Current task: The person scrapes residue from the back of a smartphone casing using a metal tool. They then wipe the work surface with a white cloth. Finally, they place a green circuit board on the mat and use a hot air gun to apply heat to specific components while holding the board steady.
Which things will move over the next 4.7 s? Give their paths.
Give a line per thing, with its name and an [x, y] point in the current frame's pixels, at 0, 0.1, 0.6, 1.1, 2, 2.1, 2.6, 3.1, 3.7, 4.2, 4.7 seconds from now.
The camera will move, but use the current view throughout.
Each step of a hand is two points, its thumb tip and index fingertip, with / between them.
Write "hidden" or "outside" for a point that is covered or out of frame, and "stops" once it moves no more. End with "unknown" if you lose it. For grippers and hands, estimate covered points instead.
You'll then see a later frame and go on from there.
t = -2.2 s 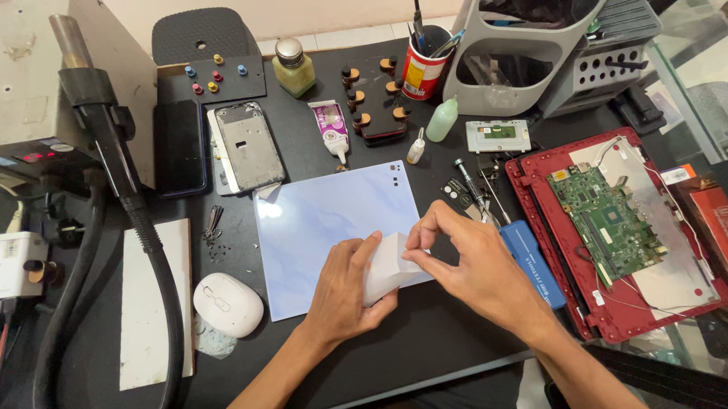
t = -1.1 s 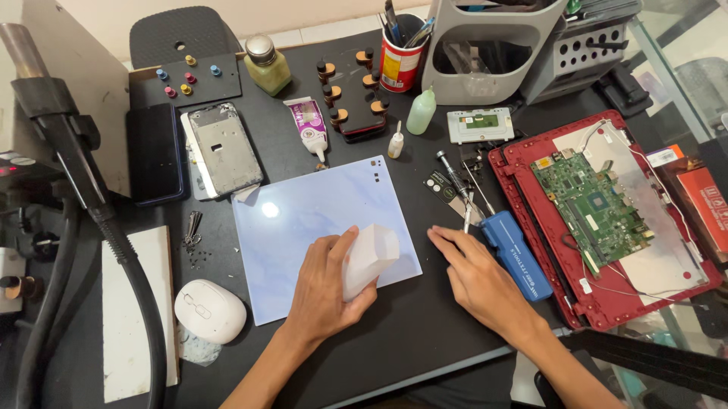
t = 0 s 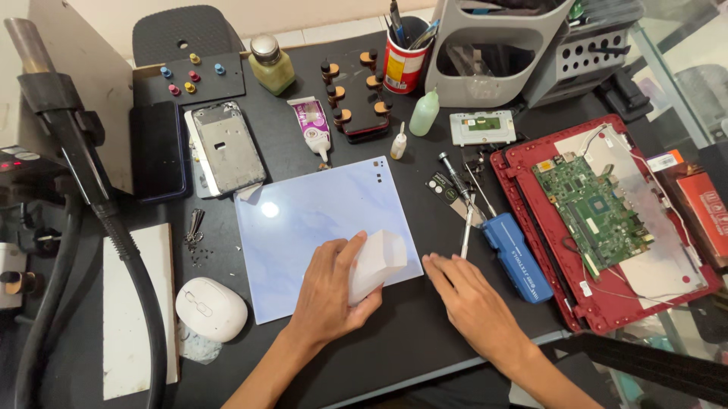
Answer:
right hand: [446, 291]/[429, 259] [447, 287]/[427, 263] [450, 265]/[438, 256] [410, 256]/[423, 248] [444, 269]/[424, 237] [449, 287]/[424, 250] [446, 286]/[440, 259] [446, 267]/[447, 261] [411, 260]/[416, 252] [440, 232]/[421, 218] [447, 297]/[430, 258]

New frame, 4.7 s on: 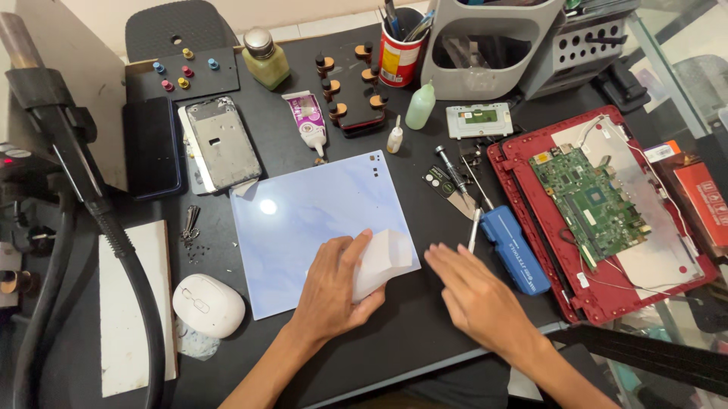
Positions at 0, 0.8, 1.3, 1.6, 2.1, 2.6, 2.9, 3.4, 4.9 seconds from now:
white translucent pouch: [381, 262] [381, 262] [381, 261] [381, 261] [382, 259] [379, 259] [379, 262] [383, 260] [452, 163]
left hand: [378, 288]/[366, 231] [379, 288]/[367, 231] [378, 289]/[366, 232] [379, 288]/[367, 231] [379, 285]/[366, 228] [378, 286]/[364, 229] [375, 287]/[361, 230] [377, 289]/[365, 230] [383, 273]/[349, 221]
right hand: [445, 289]/[429, 250] [436, 306]/[433, 266] [436, 286]/[441, 268] [420, 261]/[417, 256] [428, 270]/[435, 224] [427, 289]/[433, 242] [421, 278]/[419, 232] [421, 263]/[416, 229] [506, 155]/[520, 135]

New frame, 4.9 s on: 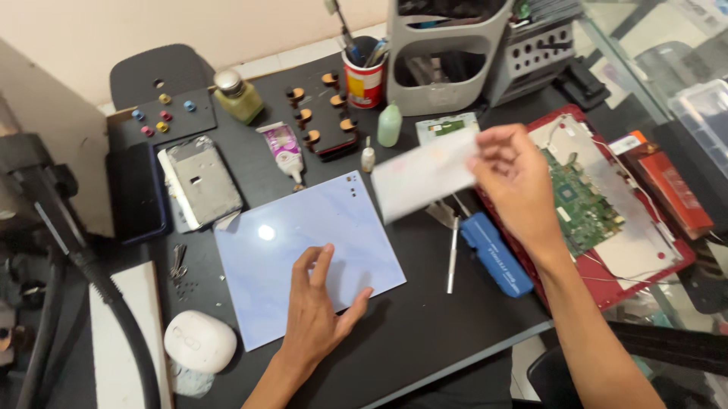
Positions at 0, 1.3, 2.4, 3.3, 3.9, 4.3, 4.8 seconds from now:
white translucent pouch: [427, 175] [446, 126] stops
green circuit board: [578, 207] [578, 207] [595, 230] [339, 261] [325, 264] [329, 259] [329, 259]
small yellowish flux bottle: [367, 158] [367, 158] [367, 158] [367, 158] [367, 156] [386, 209] [383, 224]
left hand: [368, 291]/[326, 245] [517, 151]/[516, 131] [553, 247]/[647, 181] [344, 301]/[318, 228] [337, 300]/[309, 236] [336, 295]/[304, 231] [337, 290]/[304, 227]
right hand: [469, 164]/[479, 144] [566, 259]/[634, 222] [577, 267]/[669, 245] [483, 260]/[488, 254] [356, 192]/[354, 165] [379, 227]/[390, 205] [379, 232]/[378, 214]

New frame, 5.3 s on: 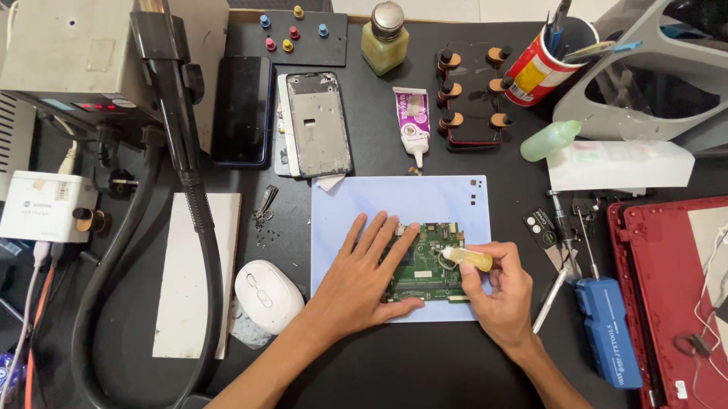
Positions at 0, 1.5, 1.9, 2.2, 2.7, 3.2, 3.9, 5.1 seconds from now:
small yellowish flux bottle: [469, 258] [483, 255] [484, 255] [483, 255] [482, 256] [481, 257] [478, 254] [527, 239]
left hand: [421, 305]/[412, 225] [421, 306]/[411, 225] [422, 306]/[412, 225] [422, 306]/[413, 225] [422, 307]/[412, 226] [423, 308]/[413, 227] [421, 309]/[414, 229] [419, 315]/[419, 241]
right hand: [464, 266]/[472, 250] [480, 261]/[487, 249] [480, 261]/[487, 250] [479, 262]/[485, 251] [477, 262]/[484, 251] [476, 263]/[482, 252] [474, 263]/[479, 253] [519, 255]/[541, 237]

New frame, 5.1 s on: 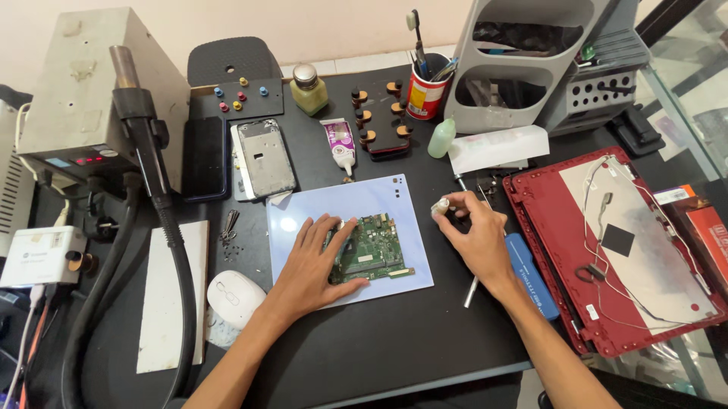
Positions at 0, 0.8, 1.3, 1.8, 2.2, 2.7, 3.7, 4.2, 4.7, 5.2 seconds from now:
small yellowish flux bottle: [441, 208] [441, 208] [430, 172] [414, 160] stops
silver craft knife: [471, 291] [471, 291] [471, 291] [471, 291] [478, 266] [460, 155] hidden hidden hidden hidden
left hand: [365, 283]/[351, 220] [367, 282]/[352, 219] [365, 280]/[351, 217] [363, 283]/[348, 220] [365, 282]/[350, 223] [368, 266]/[344, 220] [368, 264]/[351, 219] [363, 260]/[344, 216] [364, 259]/[350, 220] [368, 264]/[359, 225]
right hand: [433, 219]/[446, 201] [430, 239]/[440, 190] [424, 184]/[432, 171] [467, 201]/[470, 203] [471, 274]/[486, 253] [466, 134]/[470, 133] [429, 61]/[435, 63] [427, 52]/[432, 53] [524, 10]/[532, 11] [451, 192]/[461, 172]

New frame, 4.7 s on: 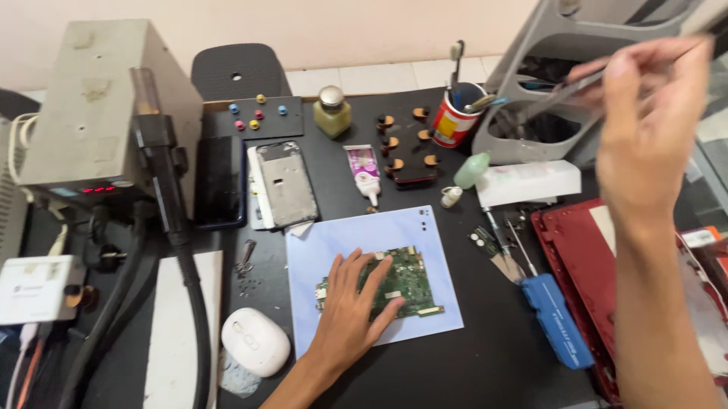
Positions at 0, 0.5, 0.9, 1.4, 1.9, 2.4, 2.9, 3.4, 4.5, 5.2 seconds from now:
black and silver precision screwdriver: [498, 232] [493, 220] [496, 193] [465, 88] hidden hidden hidden hidden hidden hidden
metal tweezers: [557, 93] hidden hidden hidden hidden [343, 194] hidden hidden [435, 310] [474, 239]
black hot air gun with hose: [160, 159] [160, 159] [160, 159] [160, 159] [160, 159] [160, 159] [160, 159] [168, 138] [353, 221] [365, 220]
left hand: [399, 304]/[387, 262] [403, 308]/[396, 267] [403, 307]/[397, 265] [389, 299]/[380, 261] [355, 260]/[349, 235] [190, 215]/[216, 184] [177, 209]/[229, 199] [188, 189]/[182, 161] [336, 219]/[352, 194] [388, 231]/[391, 211]
right hand: [609, 71]/[615, 71] [485, 232]/[496, 211] [489, 200]/[494, 180] [460, 93]/[474, 88] [458, 107]/[461, 100] [347, 204]/[328, 191] [343, 228]/[334, 215] [421, 218]/[414, 211] [417, 330]/[429, 293] [465, 242]/[464, 231]

